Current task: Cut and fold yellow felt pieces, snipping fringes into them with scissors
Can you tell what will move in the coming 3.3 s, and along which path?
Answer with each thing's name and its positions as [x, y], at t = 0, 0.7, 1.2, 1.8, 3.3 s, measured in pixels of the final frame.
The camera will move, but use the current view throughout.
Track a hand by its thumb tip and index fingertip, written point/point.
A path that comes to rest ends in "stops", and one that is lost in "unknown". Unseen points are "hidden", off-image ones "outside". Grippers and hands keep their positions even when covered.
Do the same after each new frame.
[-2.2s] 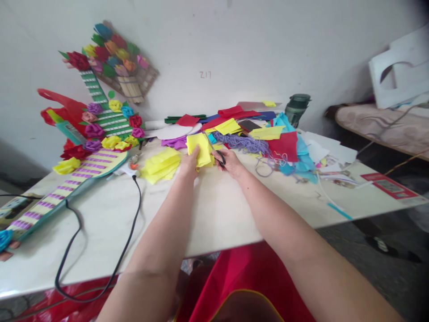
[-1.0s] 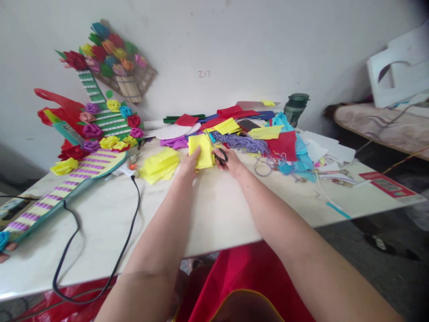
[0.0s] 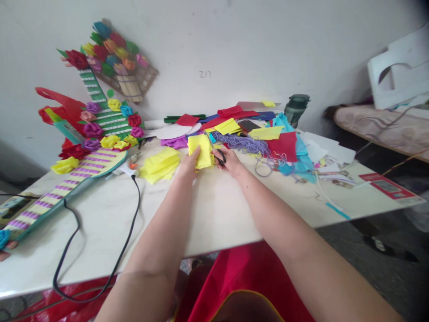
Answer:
folded yellow felt stack: [200, 151] [203, 153] [202, 152] [188, 147] [205, 148]
left hand: [201, 146]/[202, 149] [204, 147]/[204, 150] [202, 147]/[203, 149] [193, 143]/[192, 144] [206, 147]/[205, 147]

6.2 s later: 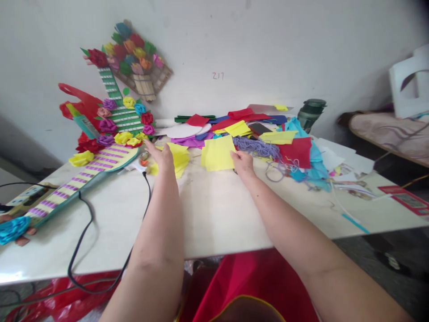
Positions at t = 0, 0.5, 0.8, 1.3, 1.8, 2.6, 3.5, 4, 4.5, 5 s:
black-handled scissors: hidden [240, 167] [240, 167] [240, 167] [240, 167] [236, 160] [261, 170] stops
yellow felt square: [220, 153] [237, 146] [243, 147] [239, 148] [227, 157] [217, 185] stops
long yellow felt strip: [205, 159] [205, 159] [222, 157] [221, 155] [210, 154] [221, 155] [220, 154] [221, 154] [227, 151] [229, 153]
right hand: [231, 151]/[236, 160] [248, 146]/[250, 149] [251, 146]/[253, 148] [247, 147]/[249, 148] [238, 153]/[237, 152] [233, 159]/[235, 159] [225, 162]/[226, 160] [227, 163]/[226, 161] [249, 150]/[245, 150] [255, 153]/[251, 149]

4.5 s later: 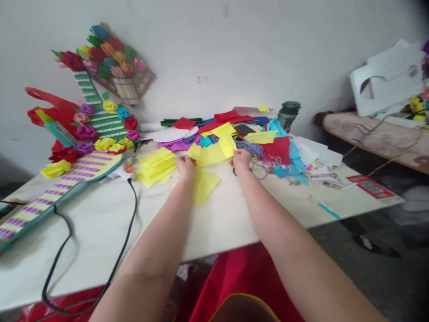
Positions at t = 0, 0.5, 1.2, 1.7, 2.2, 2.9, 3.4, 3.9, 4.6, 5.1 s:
yellow felt square: [204, 186] [204, 186] [204, 186] [204, 186] [204, 186] [204, 186] [204, 186] [192, 187] [198, 182] [193, 148]
long yellow felt strip: [212, 153] [211, 155] [217, 154] [222, 154] [221, 154] [221, 155] [219, 155] [218, 155] [222, 152] [216, 160]
right hand: [235, 151]/[231, 151] [241, 154]/[237, 149] [207, 164]/[206, 159] [214, 164]/[216, 161] [210, 166]/[208, 158] [205, 171]/[203, 163] [205, 172]/[203, 161] [200, 173]/[206, 174] [207, 169]/[204, 163] [211, 145]/[207, 141]

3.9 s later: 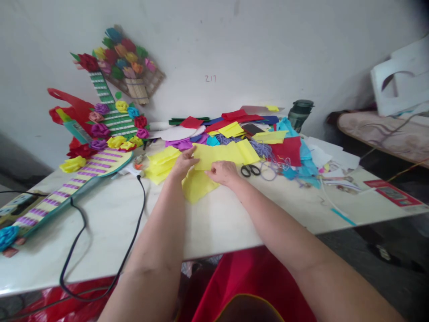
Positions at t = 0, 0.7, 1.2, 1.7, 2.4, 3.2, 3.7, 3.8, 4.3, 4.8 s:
yellow felt square: [200, 185] [207, 181] [202, 147] [202, 159] stops
left hand: [201, 160]/[199, 146] [200, 161]/[197, 147] [187, 146]/[198, 150] unknown
right hand: [206, 172]/[212, 173] [214, 168]/[211, 162] [218, 144]/[214, 140] [214, 157]/[211, 153] [216, 160]/[210, 159] [213, 159]/[210, 160] [218, 158]/[216, 159] [221, 157]/[218, 156] [218, 159]/[218, 161] [220, 162]/[219, 161]

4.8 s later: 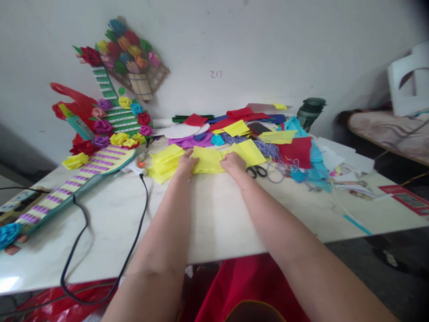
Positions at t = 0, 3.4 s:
right hand: [224, 161]/[223, 161] [200, 168]/[204, 159]

